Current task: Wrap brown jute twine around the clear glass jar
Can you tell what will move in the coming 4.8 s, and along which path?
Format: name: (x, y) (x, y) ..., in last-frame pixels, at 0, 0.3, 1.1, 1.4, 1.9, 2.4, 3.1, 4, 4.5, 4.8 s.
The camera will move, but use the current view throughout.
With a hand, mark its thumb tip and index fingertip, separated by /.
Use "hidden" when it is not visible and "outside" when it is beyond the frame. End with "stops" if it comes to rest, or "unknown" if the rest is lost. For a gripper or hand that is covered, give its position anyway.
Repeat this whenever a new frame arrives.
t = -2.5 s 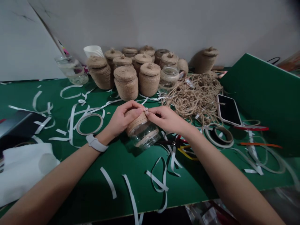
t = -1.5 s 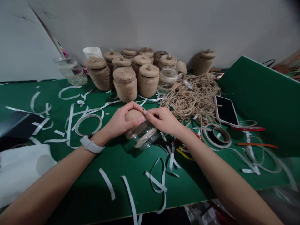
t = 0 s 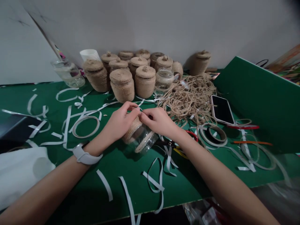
brown jute twine strand: (142, 113) (143, 109) (142, 113) (144, 106) (142, 111) (141, 113) (143, 110) stops
left hand: (138, 107)/(138, 112) (133, 108)/(139, 116) (138, 107)/(140, 114) (137, 107)/(141, 116) (140, 111)/(140, 116) (140, 108)/(141, 117) (136, 112)/(142, 114) (138, 114)/(141, 116) (140, 111)/(143, 116) (140, 117)/(141, 115)
right hand: (140, 114)/(149, 123) (141, 107)/(153, 118) (141, 112)/(150, 124) (142, 104)/(150, 116) (141, 110)/(146, 118) (141, 110)/(146, 119) (143, 109)/(146, 118) stops

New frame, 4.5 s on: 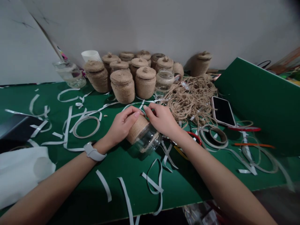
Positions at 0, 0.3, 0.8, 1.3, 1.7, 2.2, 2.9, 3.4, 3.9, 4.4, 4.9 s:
glass jar half wrapped in twine: (143, 134) (143, 134) (140, 133) (130, 138) (127, 140) (122, 143) (127, 140) (122, 143) (123, 144) (122, 144) (122, 142)
brown jute twine strand: (145, 109) (145, 110) (142, 112) (136, 121) (139, 130) (139, 135) (140, 132) (137, 136) (137, 131) (133, 135) (129, 137)
left hand: (140, 112)/(143, 117) (140, 117)/(141, 115) (146, 138)/(135, 110) (140, 153)/(127, 117) (135, 159)/(126, 125) (127, 166)/(114, 128) (134, 159)/(124, 116) (132, 170)/(109, 122) (129, 163)/(111, 124) (133, 165)/(105, 125) (139, 157)/(124, 114)
right hand: (144, 107)/(148, 118) (144, 109)/(148, 118) (140, 111)/(141, 116) (134, 120)/(138, 125) (139, 130)/(142, 133) (137, 134)/(140, 137) (140, 132)/(139, 135) (138, 134)/(139, 138) (139, 128)/(141, 134) (134, 133)/(137, 139) (132, 136)/(132, 137)

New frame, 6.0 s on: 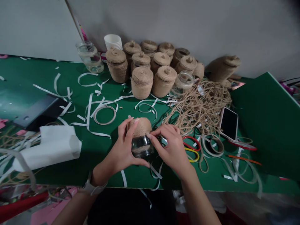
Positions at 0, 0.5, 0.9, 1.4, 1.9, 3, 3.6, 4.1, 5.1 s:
left hand: (149, 167)/(137, 120) (150, 152)/(148, 121) (148, 156)/(137, 120) (129, 134)/(135, 125) (127, 141)/(128, 122) (144, 152)/(143, 124) (150, 167)/(141, 121) (147, 154)/(141, 121) (149, 157)/(134, 120)
right hand: (149, 135)/(151, 139) (151, 135)/(151, 135) (149, 134)/(150, 137) (147, 135)/(148, 138) (149, 137)/(150, 140) (153, 136)/(155, 139) (145, 137)/(150, 142) (156, 135)/(155, 137) (152, 135)/(153, 140)

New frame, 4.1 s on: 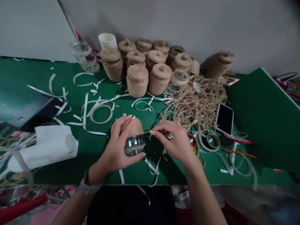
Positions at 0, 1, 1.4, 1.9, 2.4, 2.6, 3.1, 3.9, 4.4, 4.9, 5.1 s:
brown jute twine strand: (150, 131) (147, 132) (145, 134) (151, 129) (148, 130) (147, 131) (141, 131) (146, 131) (144, 131) (146, 129) (146, 128)
left hand: (144, 151)/(137, 118) (146, 154)/(130, 117) (142, 159)/(135, 116) (145, 150)/(142, 116) (147, 152)/(138, 115) (145, 159)/(131, 116) (147, 147)/(145, 115) (147, 154)/(141, 118) (158, 155)/(143, 109) (145, 148)/(141, 114) (146, 147)/(140, 113)
right hand: (152, 131)/(152, 134) (148, 132)/(150, 137) (147, 134)/(147, 138) (153, 128)/(155, 134) (149, 130)/(152, 137) (147, 131)/(151, 137) (142, 131)/(144, 132) (147, 131)/(152, 137) (144, 130)/(147, 135) (148, 127)/(154, 133) (147, 128)/(152, 134)

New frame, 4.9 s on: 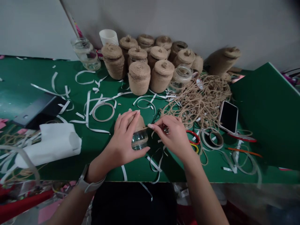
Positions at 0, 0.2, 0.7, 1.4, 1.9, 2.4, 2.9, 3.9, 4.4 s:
left hand: (147, 145)/(143, 111) (148, 144)/(143, 110) (138, 126)/(145, 114) (147, 145)/(141, 113) (147, 147)/(132, 112) (152, 153)/(142, 111) (151, 146)/(144, 112) (150, 145)/(147, 111) (147, 148)/(138, 112)
right hand: (150, 124)/(156, 130) (149, 125)/(155, 131) (153, 126)/(157, 131) (149, 125)/(153, 130) (150, 125)/(155, 131) (146, 125)/(150, 132) (152, 121)/(157, 128) (146, 123)/(151, 130) (154, 122)/(159, 128)

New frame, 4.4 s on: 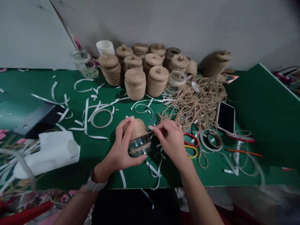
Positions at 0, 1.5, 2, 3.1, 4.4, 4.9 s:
glass jar half wrapped in twine: (138, 137) (136, 136) (135, 138) (135, 137) (134, 135) (134, 132)
brown jute twine strand: (150, 129) (143, 129) (144, 130) (142, 134) (141, 130) (144, 127)
left hand: (145, 154)/(134, 118) (136, 112)/(144, 121) (147, 107)/(144, 120) (147, 107)/(144, 118) (144, 104)/(146, 119) (128, 103)/(141, 114)
right hand: (151, 127)/(157, 133) (143, 128)/(149, 135) (141, 129)/(144, 135) (143, 131)/(145, 137) (141, 128)/(146, 134) (144, 128)/(149, 134)

